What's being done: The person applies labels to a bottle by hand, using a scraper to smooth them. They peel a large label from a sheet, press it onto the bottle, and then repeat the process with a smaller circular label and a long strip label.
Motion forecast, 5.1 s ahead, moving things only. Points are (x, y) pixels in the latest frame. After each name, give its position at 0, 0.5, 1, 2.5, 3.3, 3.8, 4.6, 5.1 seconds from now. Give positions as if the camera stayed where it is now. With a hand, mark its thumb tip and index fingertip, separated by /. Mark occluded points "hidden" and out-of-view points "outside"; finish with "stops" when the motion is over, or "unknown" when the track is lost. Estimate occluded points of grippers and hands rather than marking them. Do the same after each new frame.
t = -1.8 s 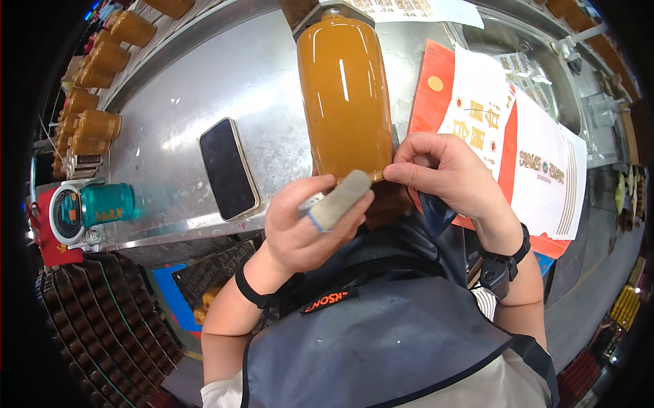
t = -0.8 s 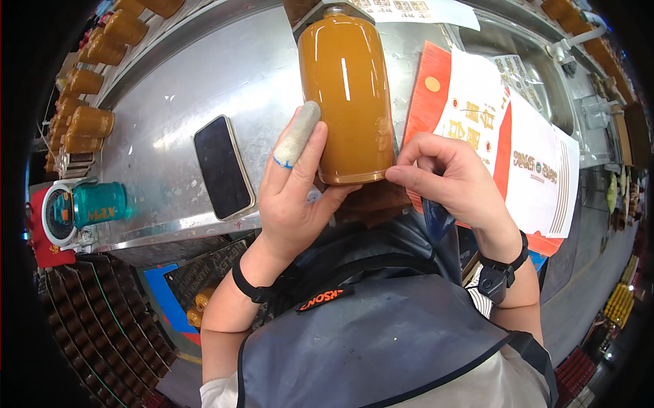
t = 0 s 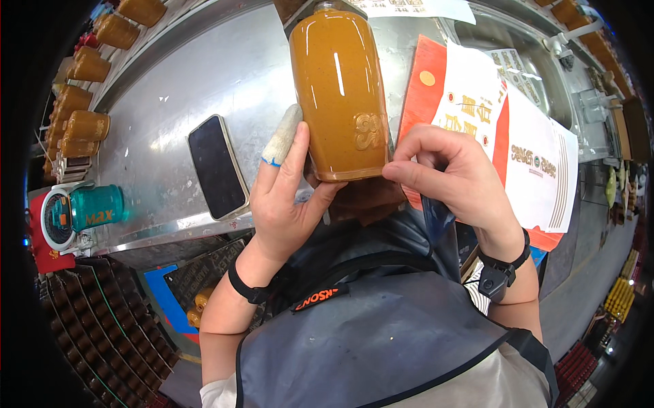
blue scraper: (436, 215) (438, 205) (426, 203) (416, 178) (422, 176) (443, 169) (415, 78) (417, 87)
thin gold strip label: (353, 172) (352, 174) (352, 171) (359, 170) (357, 172) (357, 171) (362, 168) (368, 165)
left hand: (337, 173)/(304, 122) (333, 178)/(300, 126) (330, 212)/(331, 185) (360, 170)/(328, 87) (363, 165)/(320, 86) (365, 175)/(309, 92) (324, 205)/(333, 186) (323, 199)/(339, 193)
right hand: (391, 173)/(399, 174) (394, 159)/(399, 162) (382, 157)/(373, 127) (404, 174)/(411, 157) (411, 172)/(414, 158) (433, 161)/(436, 150) (377, 36)/(360, 55) (349, 51)/(348, 65)

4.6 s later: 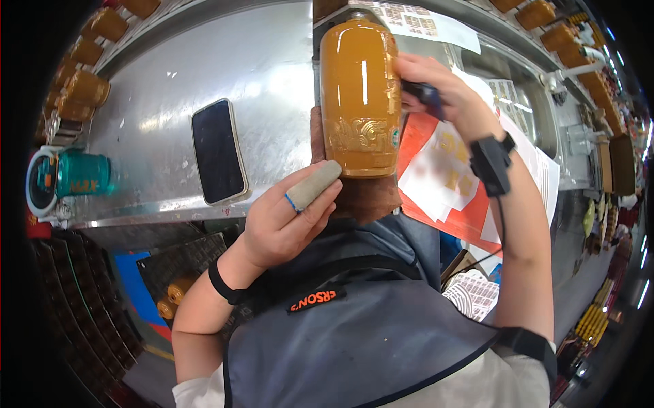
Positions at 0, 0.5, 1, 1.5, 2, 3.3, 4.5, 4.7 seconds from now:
amber ceramic bottle: (361, 98) (361, 99) (363, 97) (353, 95) (348, 95) (342, 102) (361, 109) (362, 111)
blue scraper: (424, 97) (425, 105) (424, 112) (417, 114) (401, 125) (517, 141) (443, 25) (446, 19)
gold character decal label: hidden hidden hidden hidden hidden hidden (430, 35) (424, 5)
left hand: (323, 202)/(338, 183) (323, 196)/(341, 192) (322, 198)/(346, 190) (314, 192)/(342, 185) (339, 184)/(380, 175) (334, 179)/(345, 113) (367, 196)/(339, 97) (364, 196)/(329, 93)
right hand: (399, 53)/(376, 67) (376, 62)/(364, 74) (377, 72)/(367, 86) (360, 79)/(350, 84) (342, 87)/(356, 79) (494, 112)/(494, 104) (422, 18)/(432, 21) (427, 1)/(429, 4)

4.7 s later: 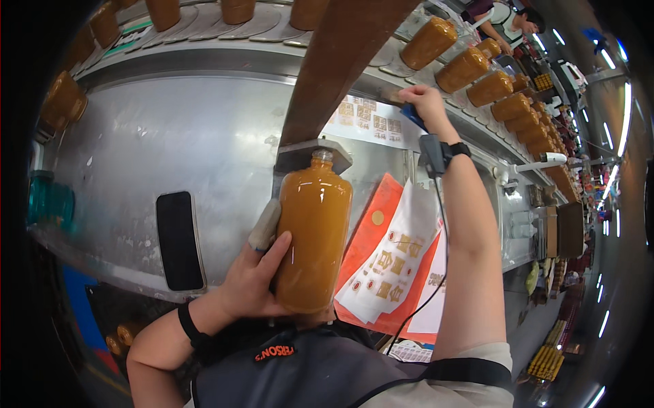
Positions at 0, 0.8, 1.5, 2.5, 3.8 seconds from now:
blue scraper: (413, 115) (389, 246) (371, 266) (393, 226) (353, 160)
gold character decal label: (395, 98) (334, 231) (330, 212) (327, 217) (332, 216)
left hand: (307, 305)/(285, 225) (319, 244)/(285, 175) unknown
right hand: (400, 95)/(401, 97) (333, 219)/(324, 195) (330, 228)/(342, 177) (390, 171)/(366, 168) (346, 155)/(332, 140)

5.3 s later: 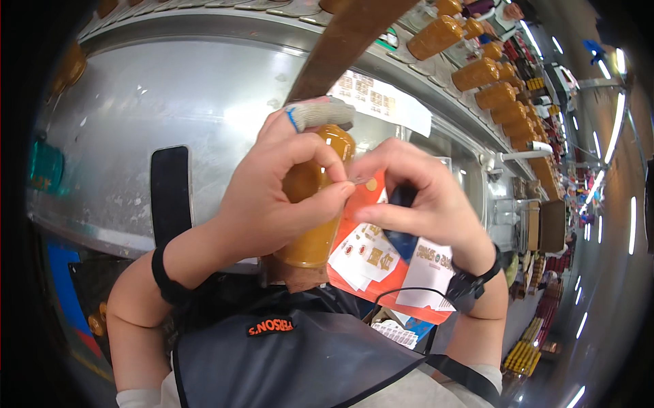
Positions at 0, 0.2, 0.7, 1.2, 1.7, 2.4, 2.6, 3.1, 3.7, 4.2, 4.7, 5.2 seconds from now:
blue scraper: (403, 222) (418, 184) (443, 165) (393, 213) (373, 219) (364, 214) (363, 213) (366, 209) (367, 220) (364, 223) stops
gold character decal label: (357, 180) (377, 149) (417, 150) (344, 166) (341, 171) (332, 178) (330, 178) (334, 175) (333, 168) (329, 173) stops
left hand: (335, 189)/(330, 182) (323, 171)/(316, 137) (299, 175)/(286, 136) (319, 174)/(293, 128) (332, 185)/(289, 126) (328, 178)/(297, 127) (328, 175)/(300, 127) (321, 146)/(306, 130) (323, 178)/(313, 140) (326, 193)/(311, 138) stops
right hand: (361, 208)/(356, 178) (392, 150)/(390, 151) (430, 143)/(435, 144) (356, 176)/(359, 168) (344, 178)/(360, 134) (339, 160)/(348, 131) (337, 157)/(347, 131) (344, 154)/(346, 132) (339, 173)/(342, 143) (336, 179)/(342, 141) (332, 178)/(340, 142) (330, 181)/(340, 142)

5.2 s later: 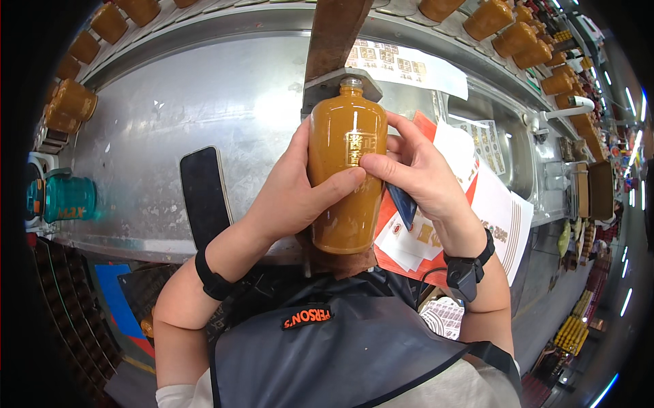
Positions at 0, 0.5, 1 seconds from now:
left hand: (362, 173)/(338, 119) (350, 139)/(338, 115) (354, 134)/(345, 116)
right hand: (363, 159)/(371, 116) (368, 149)/(371, 117) (368, 147)/(369, 116)

